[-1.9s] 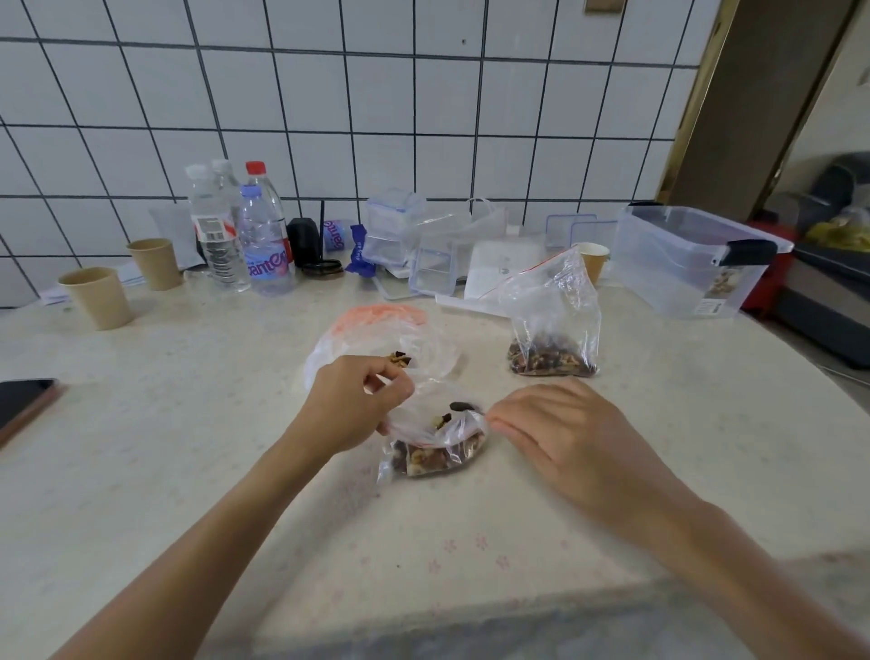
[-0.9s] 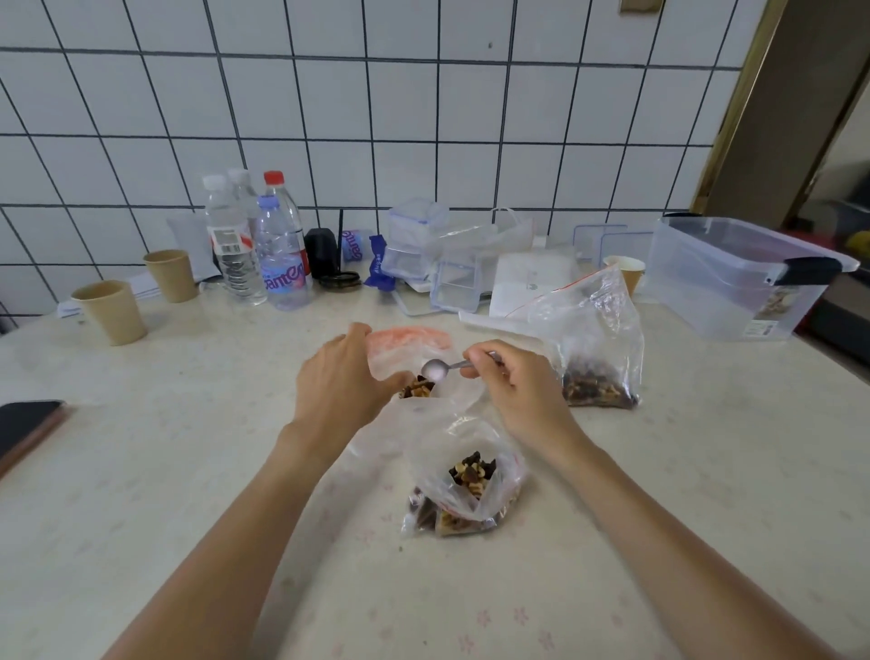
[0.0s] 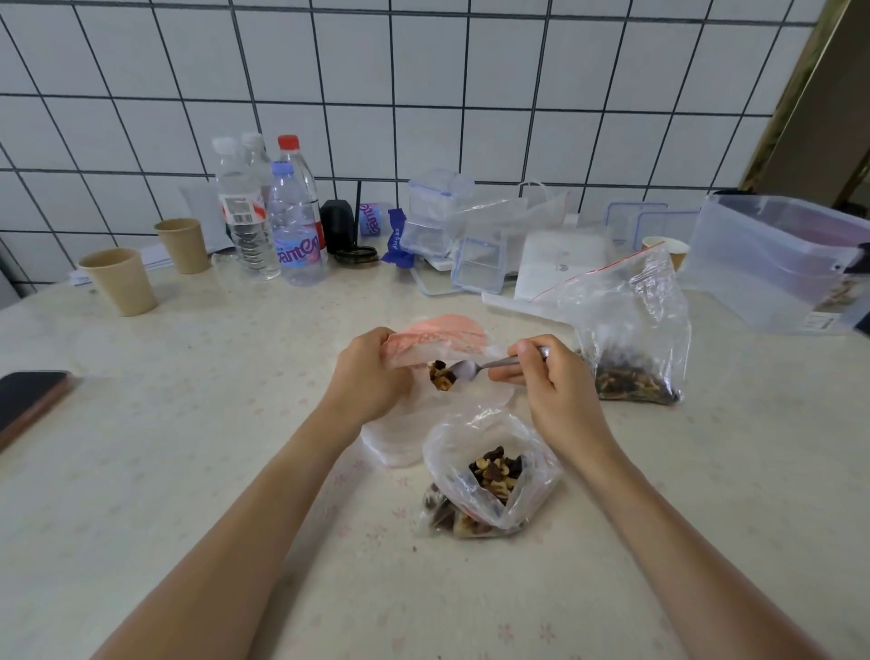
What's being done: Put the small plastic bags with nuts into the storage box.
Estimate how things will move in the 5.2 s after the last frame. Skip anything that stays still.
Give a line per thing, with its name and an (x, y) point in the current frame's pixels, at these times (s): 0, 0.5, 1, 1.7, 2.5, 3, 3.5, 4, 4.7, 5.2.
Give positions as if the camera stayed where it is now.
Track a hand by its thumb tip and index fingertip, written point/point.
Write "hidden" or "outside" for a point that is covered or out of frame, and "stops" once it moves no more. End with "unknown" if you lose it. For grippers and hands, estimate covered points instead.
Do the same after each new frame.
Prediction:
metal spoon: (495, 363) (491, 372) (504, 370) (527, 356) (569, 457) (587, 432) (518, 356) (488, 380) (496, 374) (495, 375)
left hand: (402, 370)/(406, 361) (416, 386)/(422, 364) (396, 370)/(402, 351) (430, 321)/(414, 291) (467, 408)/(461, 427) (467, 396)/(453, 408) (442, 367)/(394, 323) (423, 360)/(396, 377) (433, 353)/(431, 336) (440, 339)/(438, 357)
right hand: (523, 343)/(508, 355) (520, 349)/(500, 367) (538, 350)/(514, 364) (574, 331)/(550, 349) (606, 440)/(584, 456) (647, 399)/(620, 420) (558, 330)/(539, 346) (503, 348)/(495, 370) (515, 336)/(509, 363) (515, 344)/(508, 366)

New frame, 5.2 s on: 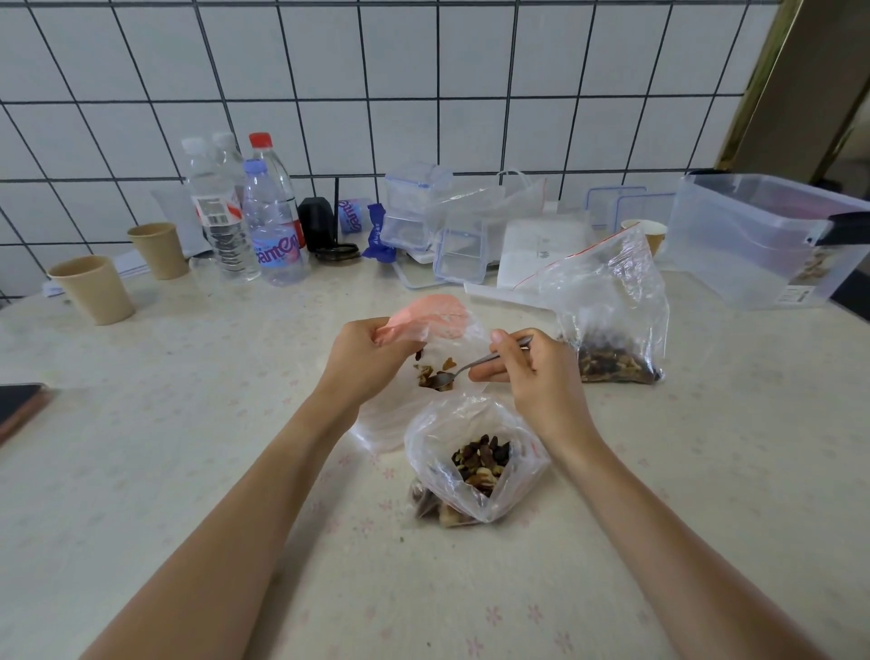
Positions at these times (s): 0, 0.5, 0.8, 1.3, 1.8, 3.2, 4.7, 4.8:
metal spoon: (477, 363) (476, 366) (480, 364) (484, 365) (492, 363) (489, 363) (523, 331) (538, 347)
left hand: (422, 330)/(420, 349) (412, 332)/(400, 335) (418, 327)/(410, 337) (426, 336)/(418, 337) (419, 348)/(404, 372) (414, 358)/(423, 364) (431, 341)/(424, 368) (434, 364)/(423, 405)
right hand: (495, 331)/(490, 353) (489, 331)/(486, 359) (496, 333)/(491, 359) (501, 331)/(498, 356) (514, 325)/(510, 358) (511, 339)/(497, 358) (571, 297)/(548, 322) (590, 311)/(564, 339)

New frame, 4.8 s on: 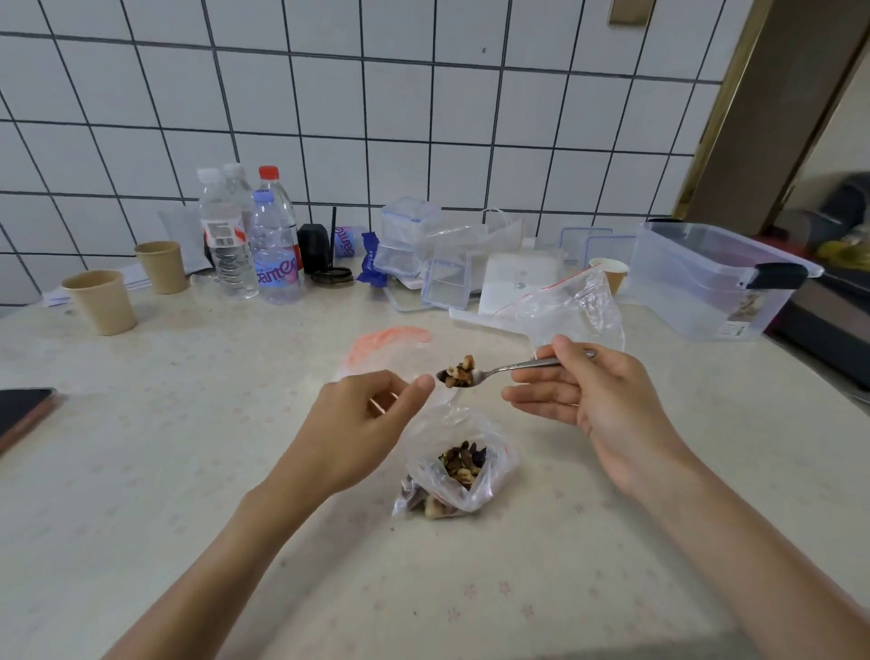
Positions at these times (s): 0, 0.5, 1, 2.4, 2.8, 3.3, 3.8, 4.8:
metal spoon: (513, 366) (516, 440) (517, 372) (459, 379) (465, 373) stops
thin white and orange plastic bag: (396, 363) (396, 363) (396, 363) (414, 372) (415, 374) (414, 377) (413, 376) (414, 366)
left hand: (427, 377)/(415, 412) (420, 412)/(416, 430) (392, 361)/(372, 362) (396, 362)/(385, 355) (397, 360)/(391, 354) (401, 364)/(396, 360) (389, 364)/(385, 360) (394, 378)/(387, 359)
right hand: (555, 337)/(534, 360) (538, 436)/(526, 442) (559, 341)/(536, 365) (482, 354)/(471, 378) (488, 350)/(477, 375) (487, 357)/(475, 373) (489, 352)/(477, 372) (499, 361)/(485, 375)

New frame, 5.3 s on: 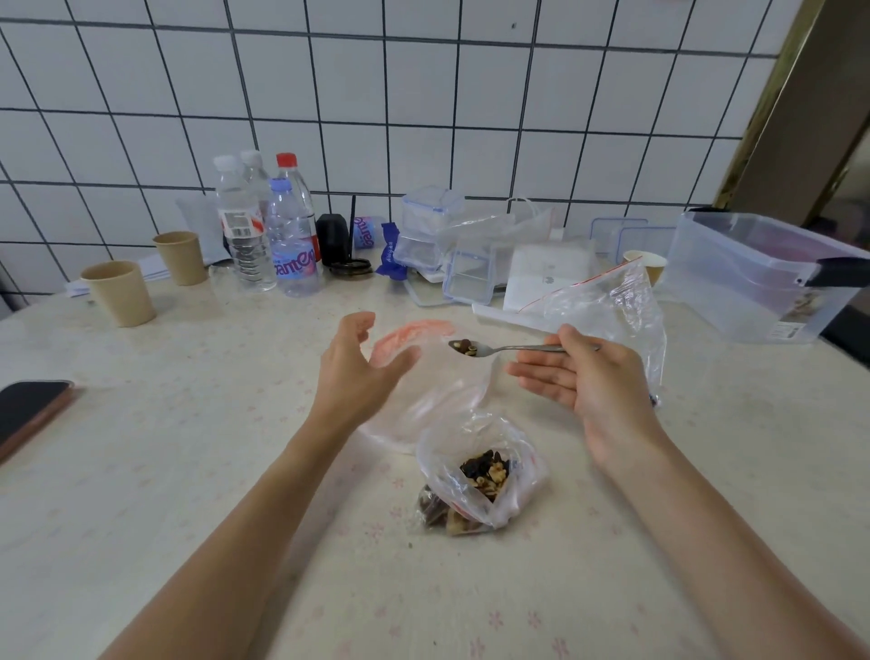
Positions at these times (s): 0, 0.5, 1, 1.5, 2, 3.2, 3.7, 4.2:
metal spoon: (517, 348) (559, 431) (542, 459) (486, 349) (472, 396) hidden hidden hidden
small zip bag of nuts: (478, 475) (478, 475) (469, 474) (468, 463) (469, 461) (468, 464) (469, 457) (475, 450)
left hand: (416, 346)/(372, 315) (447, 395)/(430, 450) (423, 414)/(420, 441) (428, 394)/(432, 412) (430, 385)/(426, 420) (457, 409)/(466, 430) (436, 411)/(408, 411) (454, 386)/(447, 401)
right hand: (560, 327)/(539, 346) (613, 384)/(587, 413) (566, 439)/(547, 441) (529, 320)/(504, 345) (535, 360)/(544, 386) (512, 438)/(501, 459) (533, 421)/(553, 435) (504, 407)/(511, 429)

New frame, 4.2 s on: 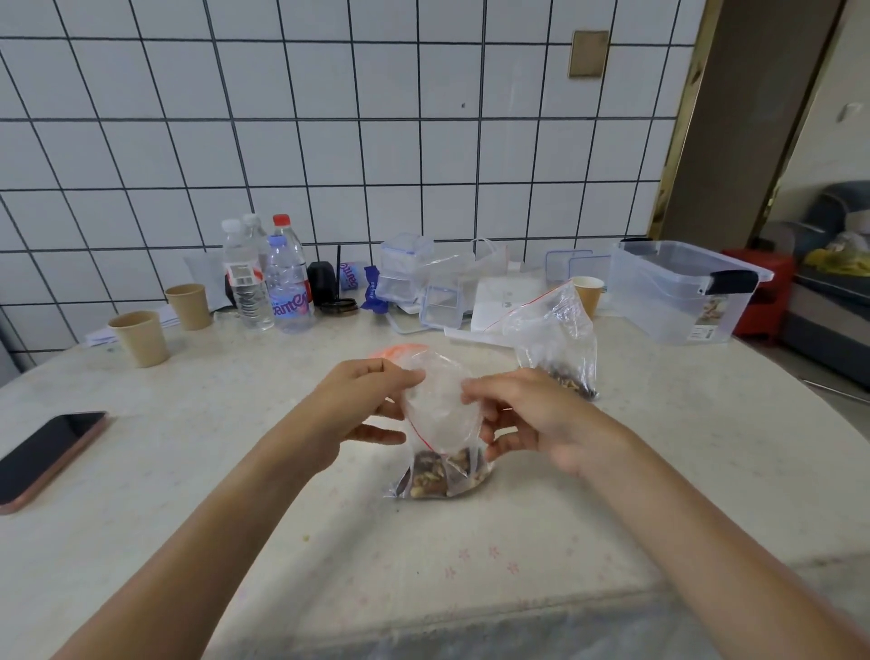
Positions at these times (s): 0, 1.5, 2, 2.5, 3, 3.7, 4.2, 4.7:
left hand: (422, 379)/(418, 392) (428, 343)/(403, 332) (411, 401)/(408, 390) (437, 356)/(401, 378) (405, 363)/(388, 344) (400, 346)/(401, 337) (383, 373)/(372, 324) (421, 430)/(435, 445)
right hand: (458, 390)/(464, 406) (474, 352)/(491, 335) (473, 392)/(455, 377) (449, 384)/(464, 377) (472, 380)/(499, 362) (465, 369)/(507, 346) (482, 342)/(515, 328) (469, 440)/(472, 433)

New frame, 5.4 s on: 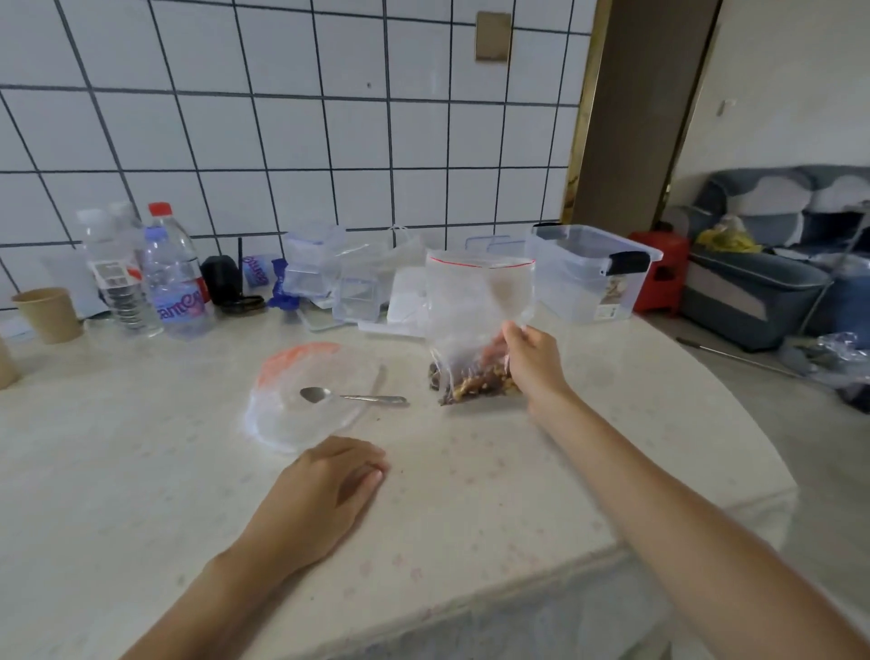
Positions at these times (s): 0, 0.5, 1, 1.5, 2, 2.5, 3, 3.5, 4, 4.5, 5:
small zip bag of nuts: (478, 331) (489, 360) stops
clear storage box with black latches: (589, 272) (589, 272) (589, 272) (589, 272) (589, 272) (589, 272) (589, 272) (589, 272) (589, 272) (632, 251) (845, 305)
left hand: (377, 471)/(387, 466) (365, 452)/(372, 443) (311, 341)/(331, 344) (452, 420)/(478, 420) outside outside (862, 261)/(869, 256) (769, 249)/(765, 245) (796, 250)/(783, 247) outside outside
right hand: (506, 331)/(495, 349) (522, 350)/(534, 339) (565, 347)/(551, 355) outside outside outside outside (732, 206)/(733, 207) (617, 237)/(616, 257) (667, 235)/(678, 243) (867, 264)/outside

